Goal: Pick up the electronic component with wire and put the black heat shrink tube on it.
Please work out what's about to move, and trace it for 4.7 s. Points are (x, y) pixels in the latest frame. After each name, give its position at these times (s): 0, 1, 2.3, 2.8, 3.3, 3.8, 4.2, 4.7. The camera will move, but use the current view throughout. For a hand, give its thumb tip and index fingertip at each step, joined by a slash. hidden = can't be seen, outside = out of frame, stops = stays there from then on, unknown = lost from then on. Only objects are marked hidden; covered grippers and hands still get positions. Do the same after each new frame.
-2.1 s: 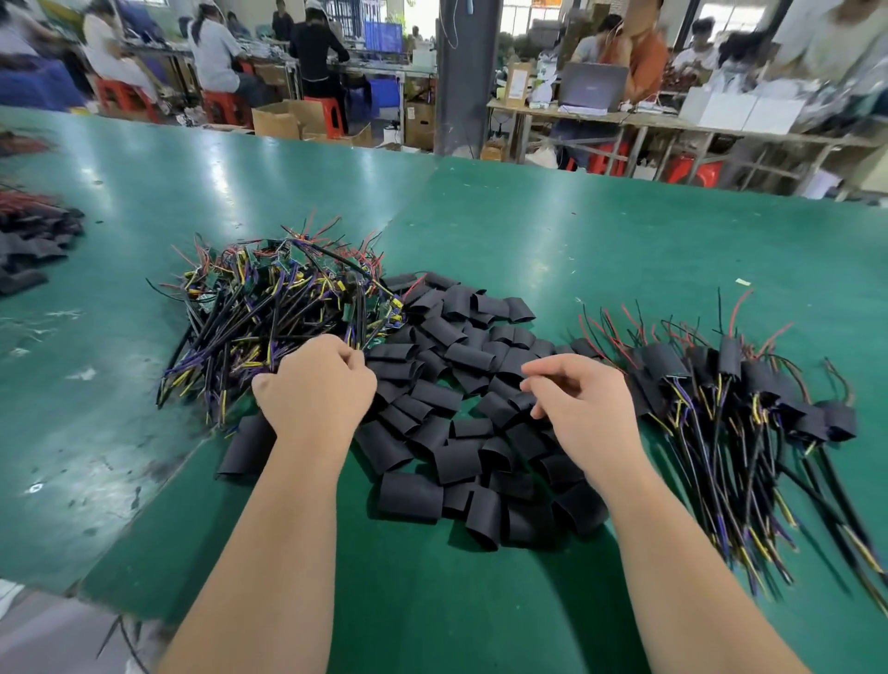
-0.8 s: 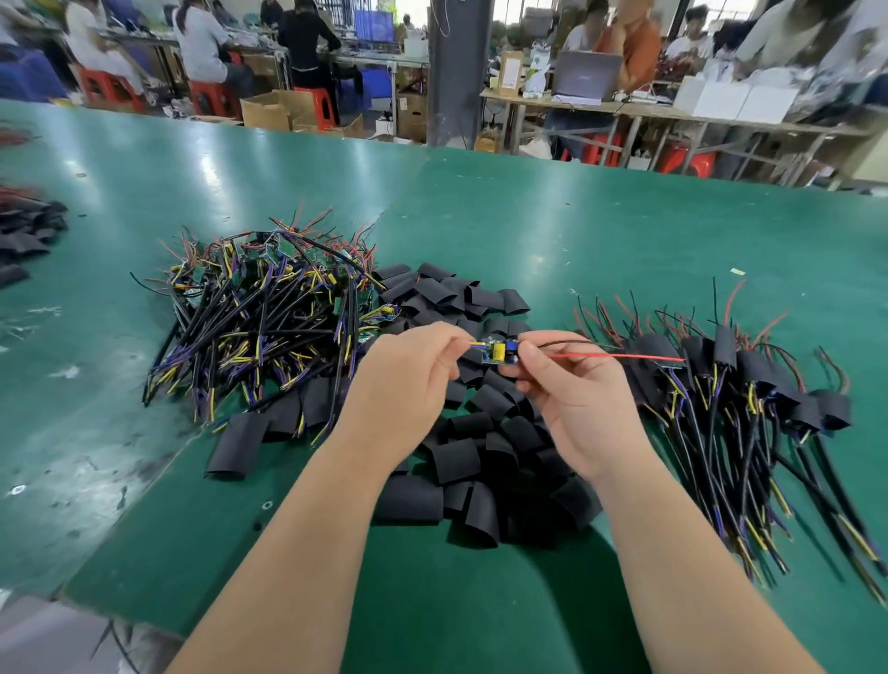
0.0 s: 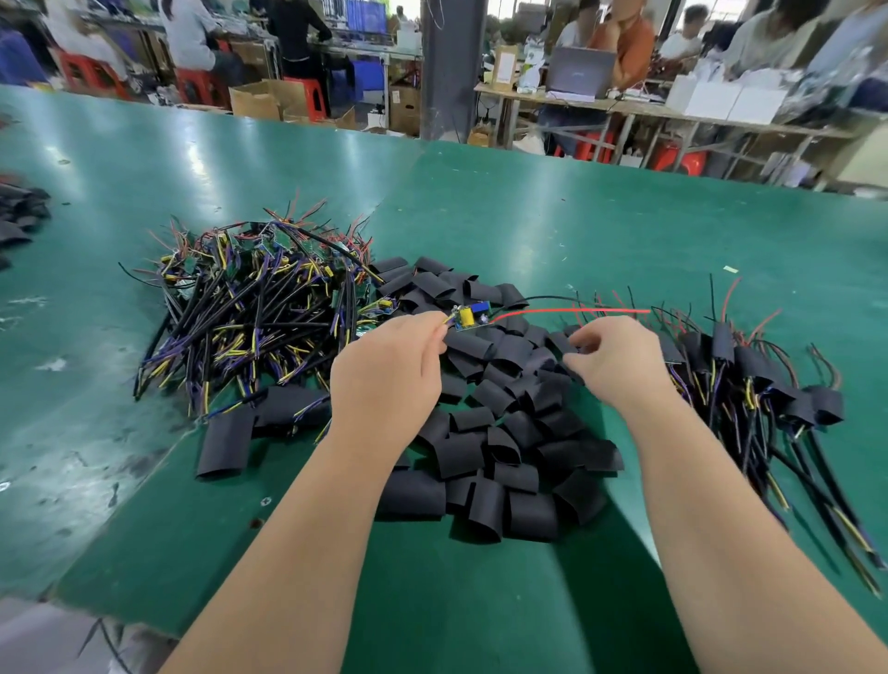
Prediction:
circuit board with wires: (469, 315) (458, 306) (511, 327) (516, 344) (515, 346) (696, 278) (695, 337) (674, 346)
black heat shrink tube: hidden (592, 326) (563, 327) (534, 345) (524, 345) (699, 273) (695, 334) (674, 346)
left hand: (430, 327)/(442, 333) (416, 318)/(429, 318) (462, 331)/(474, 330) (467, 340)/(482, 344) (472, 349)/(477, 354) (362, 338)/(345, 316) (341, 320)/(345, 318) (333, 336)/(325, 374)
right hand: (571, 350)/(567, 344) (563, 324)/(589, 299) (559, 331)/(563, 310) (520, 360)/(533, 327) (505, 353)/(517, 318) (685, 289)/(706, 287) (702, 361)/(702, 347) (661, 343)/(653, 322)

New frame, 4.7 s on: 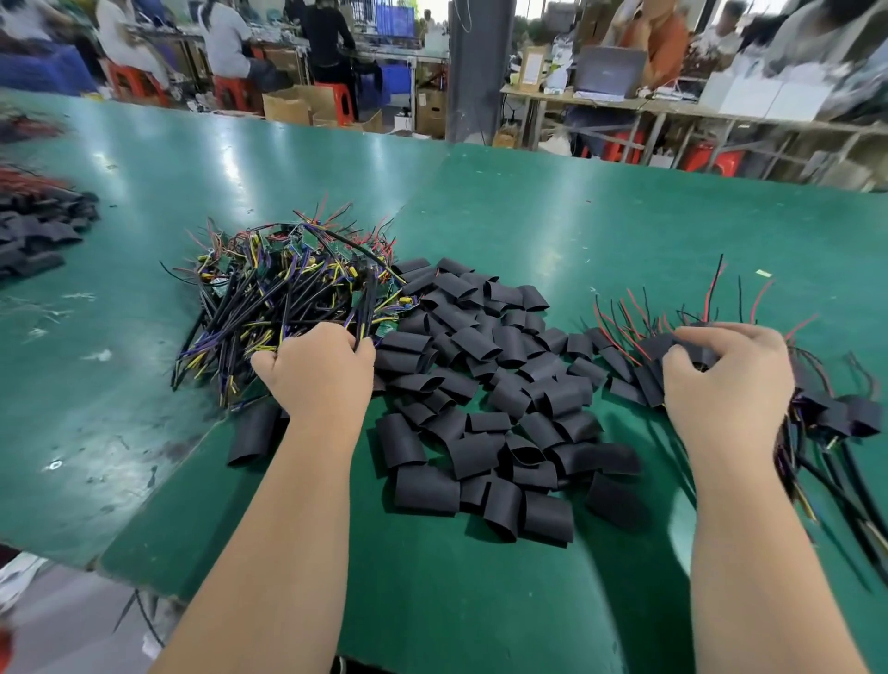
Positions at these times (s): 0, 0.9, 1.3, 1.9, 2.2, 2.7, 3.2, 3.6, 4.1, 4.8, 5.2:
circuit board with wires: hidden hidden hidden (451, 265) (567, 323) (544, 341) (496, 327) (480, 330) (462, 322) (482, 333) (483, 335)
black heat shrink tube: hidden hidden hidden hidden hidden hidden hidden hidden (555, 364) (657, 320) (662, 316)
left hand: (356, 333)/(348, 370) (299, 275)/(324, 275) (355, 308)/(344, 339) (407, 285)/(398, 313) (473, 325)/(495, 346) (513, 353)/(519, 339) (458, 339)/(462, 347) (445, 338)/(447, 346) (429, 329)/(435, 337) (448, 332)/(456, 340) (445, 334)/(456, 341)
right hand: (685, 347)/(677, 326) (665, 350)/(647, 333) (657, 350)/(638, 332) (642, 357)/(621, 334) (587, 339)/(591, 277) (567, 334)/(569, 336) (593, 378)/(587, 353) (493, 394)/(501, 352) (531, 364)/(556, 382) (683, 308)/(645, 312) (689, 304)/(653, 304)

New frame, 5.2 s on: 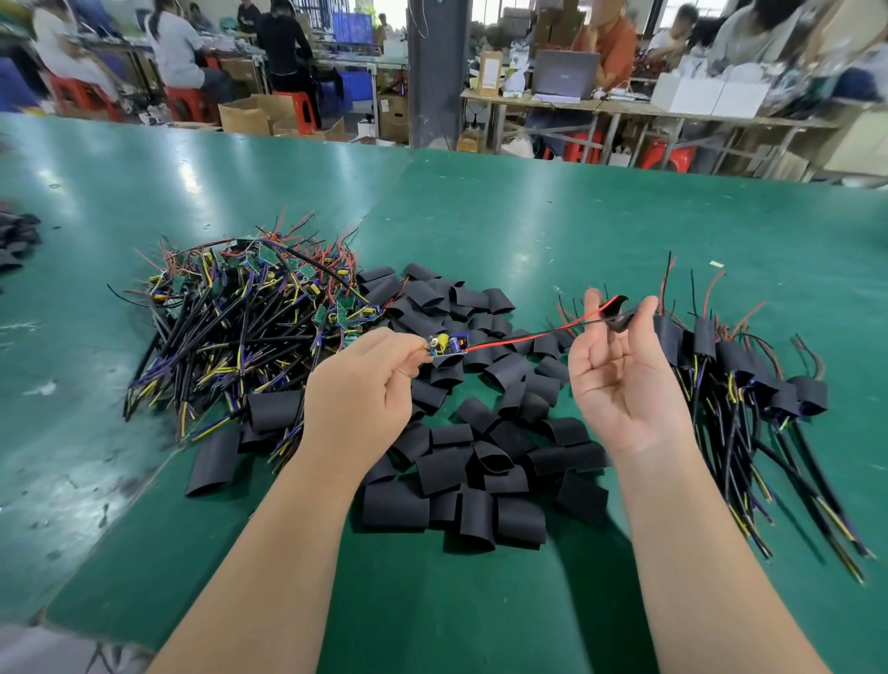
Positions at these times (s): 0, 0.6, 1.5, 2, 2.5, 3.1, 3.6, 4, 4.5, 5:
circuit board with wires: (447, 343) (438, 337) (466, 345) (472, 346) (469, 353) (466, 346) (466, 354) stops
black heat shrink tube: (617, 314) (628, 305) (518, 340) (514, 338) (510, 348) (502, 342) (500, 351) (497, 355) (493, 348) (482, 353)
left hand: (408, 345)/(420, 351) (394, 345)/(412, 344) (414, 359)/(436, 351) (413, 360)/(438, 350) (411, 357)/(435, 351) (408, 357)/(436, 350) (418, 364)/(441, 358) (416, 372)/(446, 364) (445, 347)/(453, 345) (447, 351)/(454, 342)
right hand: (641, 301)/(609, 302) (657, 292)/(605, 301) (499, 342)/(502, 329) (510, 340)/(500, 342) (494, 333)/(497, 363) (499, 346)/(500, 316) (485, 358)/(489, 334) (490, 358)/(498, 365) (498, 351)/(484, 328) (506, 345)/(480, 326)

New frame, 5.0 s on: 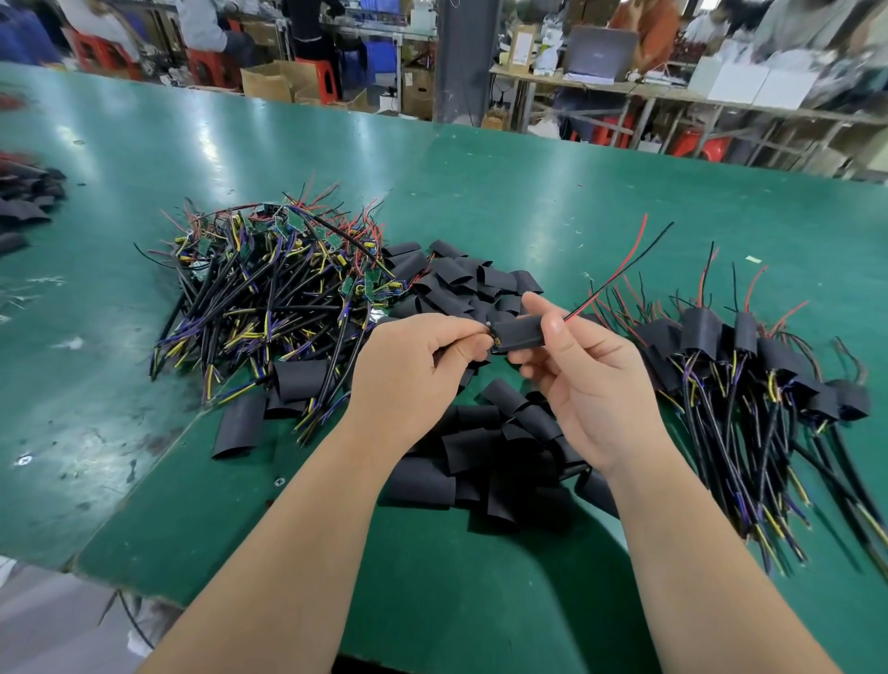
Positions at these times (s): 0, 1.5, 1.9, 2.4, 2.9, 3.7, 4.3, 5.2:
circuit board with wires: (508, 335) (503, 333) (509, 335) (502, 326) (503, 325) (515, 331) (735, 276) (717, 330)
black heat shrink tube: (519, 332) (518, 331) (530, 335) (513, 326) (509, 325) (517, 331) (735, 270) (717, 330)
left hand: (482, 329)/(489, 320) (477, 325)/(488, 315) (487, 333)/(504, 332) (478, 323)/(486, 325) (473, 319)/(481, 309) (481, 331)/(463, 315) (385, 313)/(391, 304) (332, 310)/(336, 327)
right hand: (546, 325)/(518, 305) (534, 330)/(520, 304) (527, 341)/(528, 313) (542, 322)/(517, 294) (534, 330)/(506, 300) (511, 342)/(503, 292) (746, 267)/(744, 265) (700, 332)/(689, 316)

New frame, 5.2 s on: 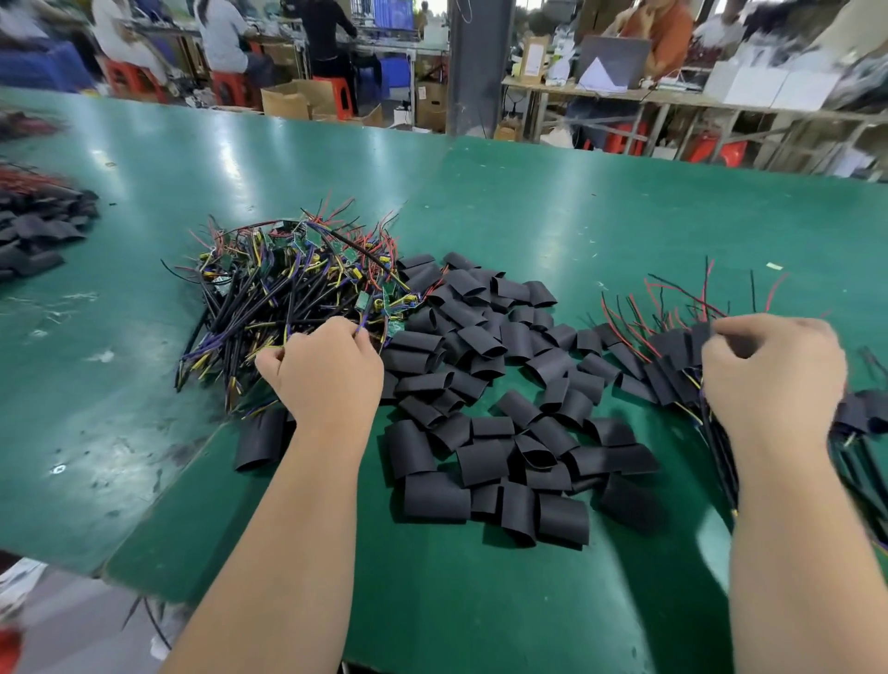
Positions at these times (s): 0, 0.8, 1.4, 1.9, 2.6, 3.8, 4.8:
circuit board with wires: (735, 342) (752, 357) stops
black heat shrink tube: (735, 342) (752, 354) stops
circuit board with wires: hidden (443, 299) (528, 286) (510, 265) (447, 286) (470, 335) (488, 362)
black heat shrink tube: hidden hidden hidden hidden hidden (602, 382) (691, 318)
circuit board with wires: hidden (376, 306) (432, 346) (370, 304) stops
left hand: (348, 324)/(352, 340) (433, 319)/(450, 314) (422, 349)/(423, 328) (374, 313)/(357, 287) (428, 315)/(453, 330) (436, 337)/(444, 356) (453, 359)/(461, 383)
right hand: (718, 343)/(707, 326) (539, 332)/(504, 342) (531, 359)/(525, 336) (522, 380)/(523, 351) (649, 375)/(631, 349) (591, 385)/(599, 385) (712, 304)/(702, 299)

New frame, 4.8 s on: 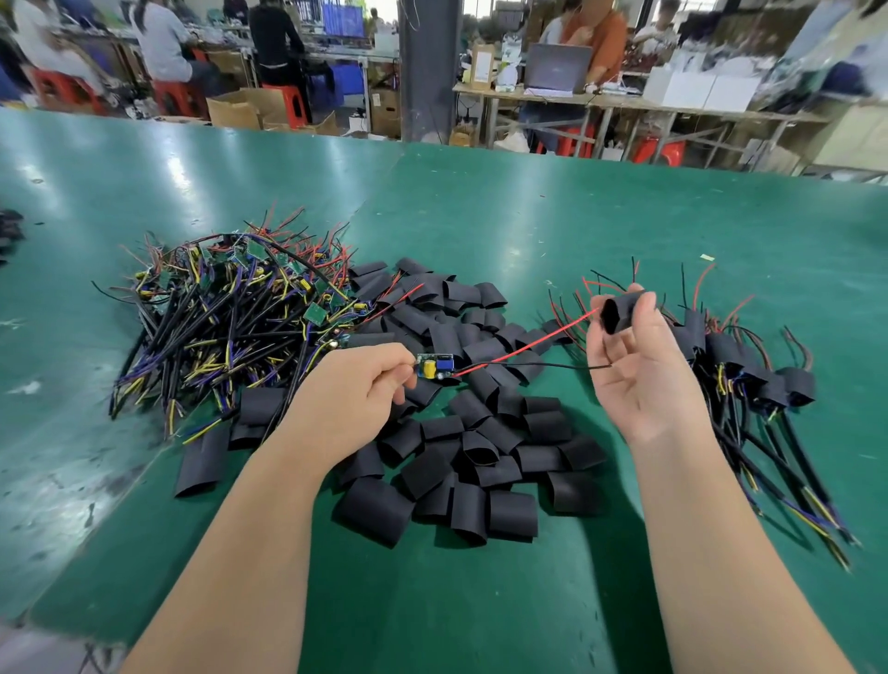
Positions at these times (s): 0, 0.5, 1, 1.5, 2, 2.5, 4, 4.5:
circuit board with wires: (436, 366) (430, 356) (441, 355) (460, 359) (463, 365) (696, 267) (654, 334) (654, 334)
black heat shrink tube: (622, 311) (616, 308) (532, 327) (507, 344) (468, 362) (701, 262) (652, 331) (652, 331)
left hand: (401, 365)/(409, 388) (395, 357)/(404, 382) (407, 359)/(420, 385) (429, 366)/(439, 395) (434, 374)/(432, 402) (332, 333)/(341, 332) (449, 379)/(448, 343) (444, 370)/(442, 375)
right hand: (639, 297)/(630, 293) (659, 299)/(609, 267) (532, 337)/(537, 303) (503, 352)/(512, 329) (449, 368)/(459, 334) (700, 273)/(704, 295) (496, 333)/(497, 340) (477, 352)/(478, 346)

